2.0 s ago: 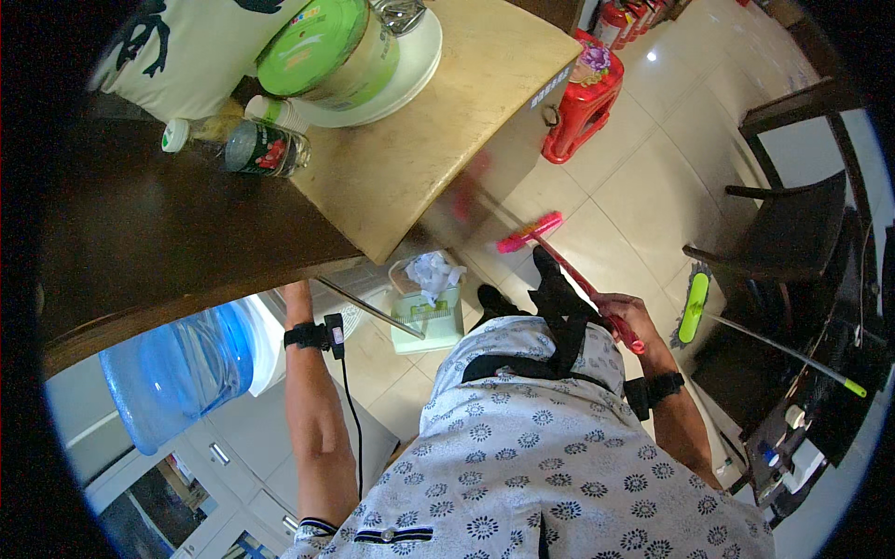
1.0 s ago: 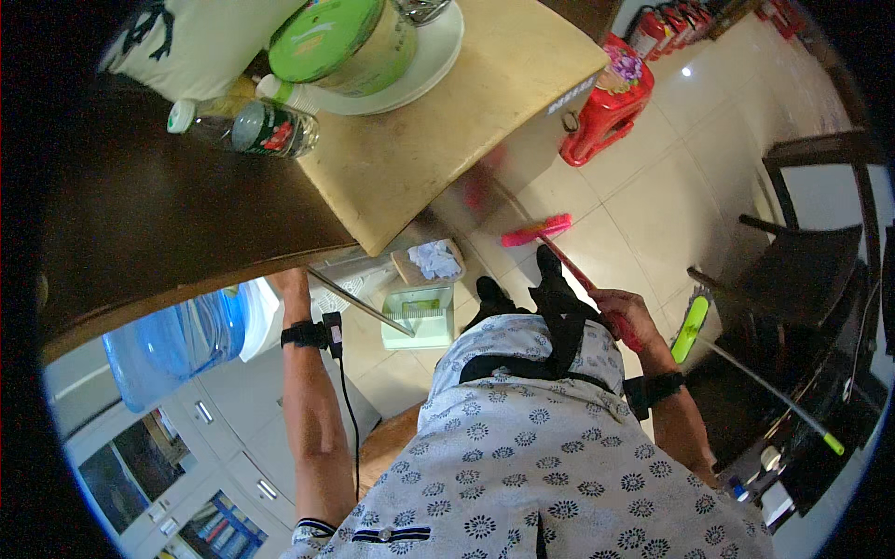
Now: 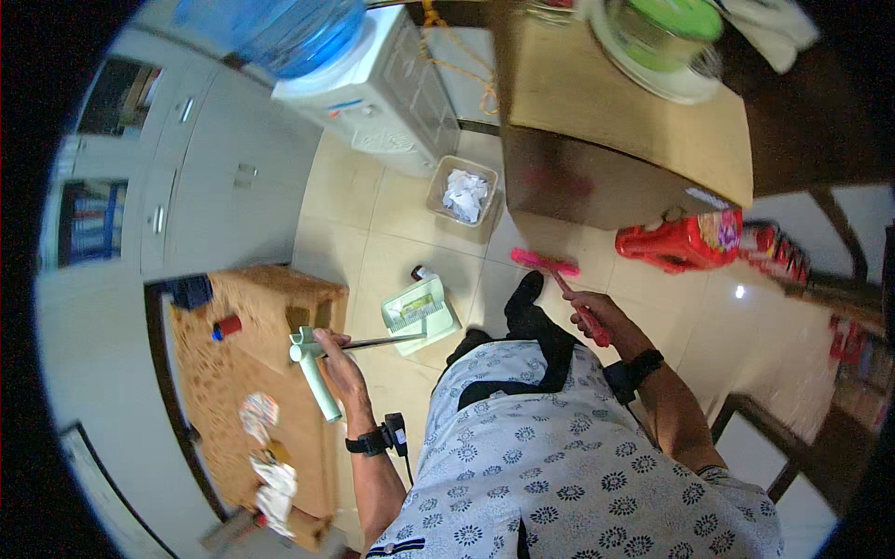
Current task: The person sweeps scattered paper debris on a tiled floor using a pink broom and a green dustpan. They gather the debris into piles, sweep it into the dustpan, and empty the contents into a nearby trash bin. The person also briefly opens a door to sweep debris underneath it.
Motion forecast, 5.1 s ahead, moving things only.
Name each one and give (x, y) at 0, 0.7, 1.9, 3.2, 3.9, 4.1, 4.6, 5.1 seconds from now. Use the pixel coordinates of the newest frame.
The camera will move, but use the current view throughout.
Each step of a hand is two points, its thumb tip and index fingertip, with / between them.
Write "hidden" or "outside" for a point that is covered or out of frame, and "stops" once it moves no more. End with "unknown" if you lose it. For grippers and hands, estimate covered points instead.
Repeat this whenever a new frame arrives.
pink broom: (557, 275) (463, 285) (361, 269) (299, 391) (300, 377) (296, 407) (286, 404) (310, 437)
green long-handled dustpan: (420, 316) (391, 367) (396, 362) (374, 422) (373, 417) (373, 419) (379, 429) (383, 435)
left hand: (316, 332)/(335, 335) (394, 400)/(395, 402) (443, 395)/(448, 392) (413, 435)/(414, 435) (404, 417)/(409, 418) (401, 411)/(406, 413) (402, 428)/(405, 429) (413, 432)/(414, 433)
right hand: (575, 298)/(567, 296) (504, 292)/(500, 292) (363, 242)/(366, 240) (298, 368)/(302, 367) (315, 389)/(314, 389) (310, 408)/(309, 405) (298, 400)/(298, 398) (306, 421)/(307, 419)

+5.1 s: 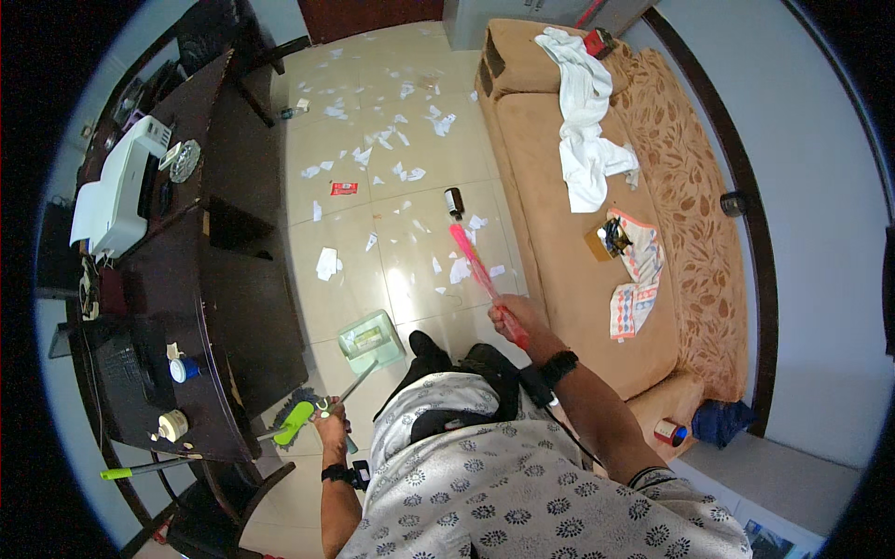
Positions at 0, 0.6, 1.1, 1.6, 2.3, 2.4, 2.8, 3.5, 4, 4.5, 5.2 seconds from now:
pink broom: (475, 266) (492, 238) (489, 239) (496, 250) (487, 257) (479, 267) (415, 263) (432, 301) (439, 257) (404, 218) (448, 178)
green long-handled dustpan: (371, 342) (376, 333) (382, 326) (377, 325) (357, 328) (354, 328) (344, 334) (351, 344) (389, 363) (405, 361) (378, 340)
left hand: (340, 405)/(338, 400) (360, 399)/(356, 395) (382, 387)/(374, 382) (368, 386)/(362, 381) (346, 391)/(342, 388) (344, 393)/(341, 389) (343, 391)/(340, 389) (360, 417)/(361, 418) (421, 444)/(420, 446) (420, 432)/(420, 433) (404, 408)/(400, 409)
right hand: (496, 299)/(497, 306) (459, 257)/(459, 257) (531, 273)/(534, 278) (506, 277)/(513, 286) (510, 276)/(512, 283) (495, 279)/(497, 287) (462, 278)/(458, 285) (503, 265)/(508, 271) (455, 218)/(460, 216) (462, 181)/(469, 184) (506, 167)/(507, 170)

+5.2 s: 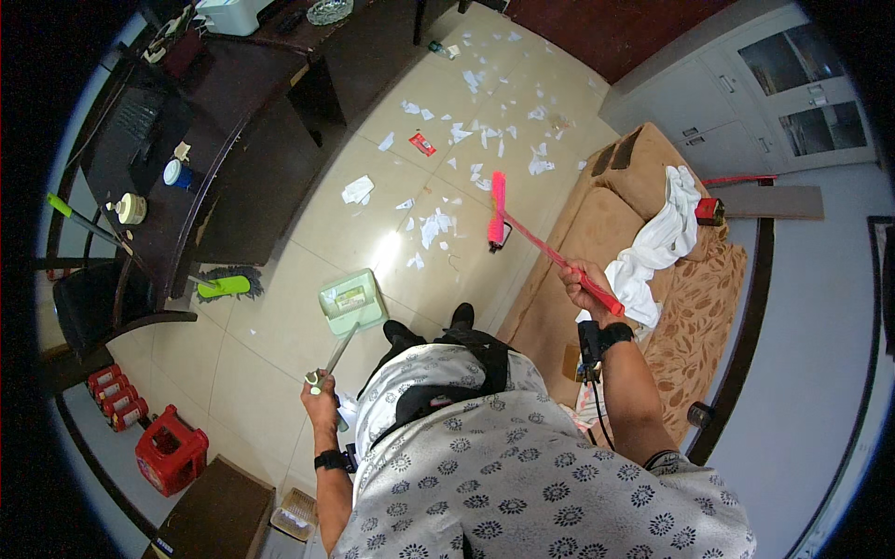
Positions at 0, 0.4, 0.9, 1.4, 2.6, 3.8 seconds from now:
pink broom: (519, 228) (521, 226) (546, 257) (552, 268) (469, 298) (394, 288)
green long-handled dustpan: (352, 303) (354, 303) (361, 305) (366, 309) (359, 317) (334, 331)
brown glass bottle: (501, 238) (523, 251) stops
left hand: (331, 376)/(327, 373) (336, 371)/(332, 369) (337, 376)/(333, 372) (344, 382)/(339, 379) (345, 392)/(340, 389) (332, 394)/(330, 394)
right hand: (570, 262)/(568, 264) (581, 267)/(583, 272) (584, 286)/(584, 291) (590, 292)/(593, 297) (514, 291)/(520, 298) (459, 246)/(464, 251)

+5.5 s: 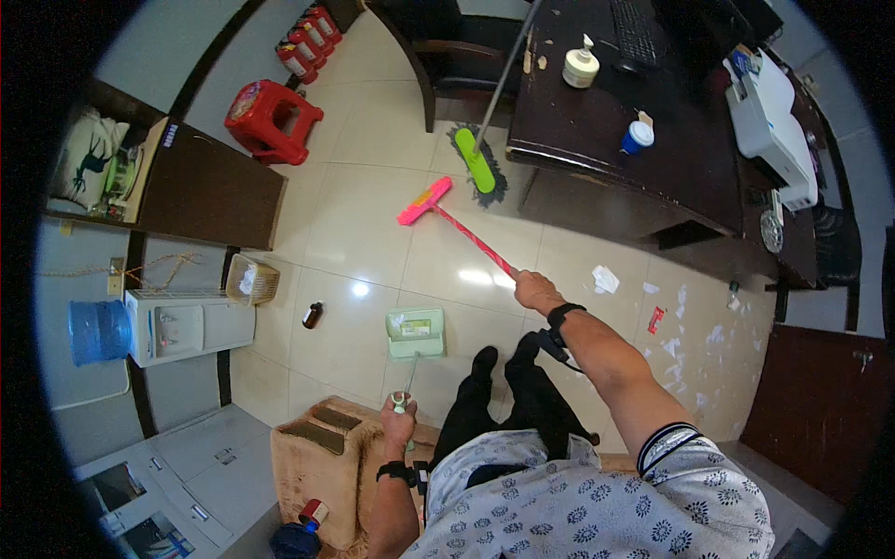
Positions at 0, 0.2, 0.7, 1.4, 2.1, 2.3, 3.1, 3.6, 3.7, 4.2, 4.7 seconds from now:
pink broom: (450, 219) (487, 250) (597, 325) (639, 337) (703, 353) (702, 363) (661, 432) (644, 445) (639, 444) (654, 421) (629, 446)
green long-handled dustpan: (415, 333) (417, 332) (428, 336) (448, 346) (575, 363) (600, 362) (587, 369) (597, 378) (598, 380) stops
red wrapper: (656, 320) (656, 320) (656, 320) (656, 320) (656, 320) (656, 320) (656, 320) (656, 320) (650, 430) (642, 420) (641, 432)
left hand: (413, 405)/(408, 400) (412, 396)/(406, 391) (386, 376)/(383, 374) (399, 371)/(395, 366) (489, 379)/(489, 373) (512, 383)/(515, 374) (521, 355)/(529, 345) (567, 349)/(576, 340) stops
right hand: (522, 289)/(516, 277) (586, 337)/(575, 317) (644, 451)/(645, 436) (645, 441)/(648, 426) (672, 421)/(673, 412) (667, 431)/(665, 426) (599, 511)/(605, 503) (586, 487)/(583, 484) (583, 495)/(580, 490) (601, 479)/(603, 470) (575, 520)/(585, 509)

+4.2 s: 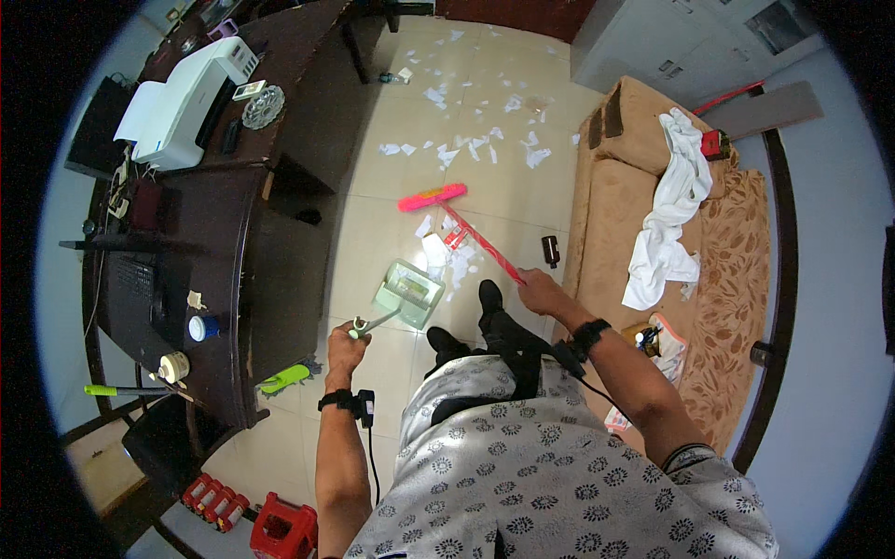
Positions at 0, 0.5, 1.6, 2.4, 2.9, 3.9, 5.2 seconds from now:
pink broom: (459, 219) (495, 243) (498, 243) (433, 341) (506, 282) (428, 381) (429, 404)
green long-handled dustpan: (408, 293) (415, 292) (417, 309) (404, 335) (420, 325) (410, 361) (408, 377)
left hand: (367, 338)/(362, 326) (370, 338)/(364, 326) (386, 335)/(385, 319) (378, 320)/(379, 303) (378, 340)/(377, 322) (383, 360)/(381, 345) (373, 384)/(372, 368)
right hand: (525, 286)/(518, 278) (581, 310)/(572, 294) (523, 329)/(525, 321) (500, 399)/(488, 393) (539, 375)/(532, 364) (479, 436)/(471, 434) (486, 450)/(488, 457)

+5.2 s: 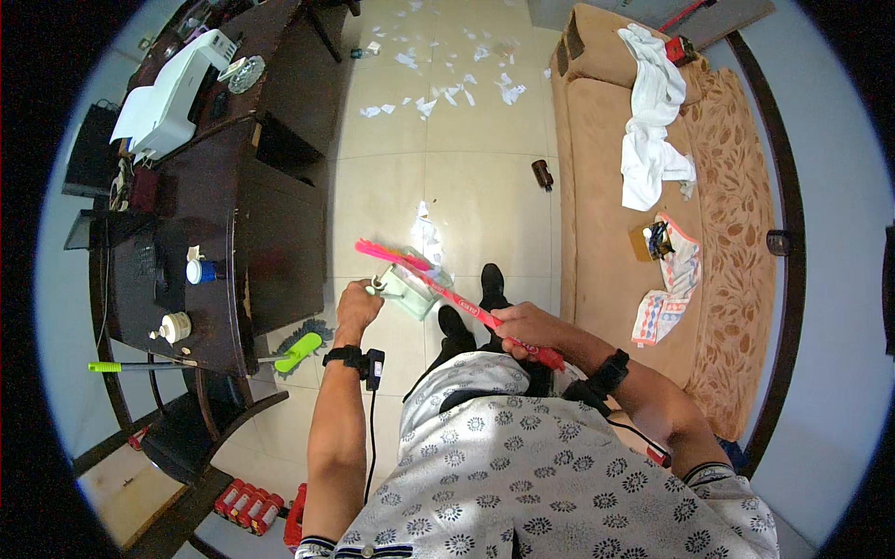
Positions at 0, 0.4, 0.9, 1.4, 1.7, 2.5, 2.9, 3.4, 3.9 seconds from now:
pink broom: (429, 282) (429, 215) (436, 237) (431, 263) (439, 231) (438, 268) (441, 271) (398, 340) (399, 290)
green long-handled dustpan: (413, 288) (414, 290) (411, 288) (413, 288) (417, 285) (416, 293) (409, 312) (402, 325) (401, 322)
left hand: (377, 299)/(376, 284) (377, 314)/(374, 300) (378, 310)/(374, 296) (378, 307)/(372, 294) (375, 315)/(369, 304) (377, 336)/(372, 322) (378, 342)/(374, 328) (373, 334)/(370, 319) (368, 355)/(363, 342)
right hand: (500, 329)/(504, 339) (483, 282)/(485, 282) (486, 301)/(488, 301) (509, 298)/(504, 302) (499, 293)/(493, 294) (525, 313)/(509, 309) (491, 347)/(489, 348) (464, 387)/(465, 394) (471, 346)/(469, 350)

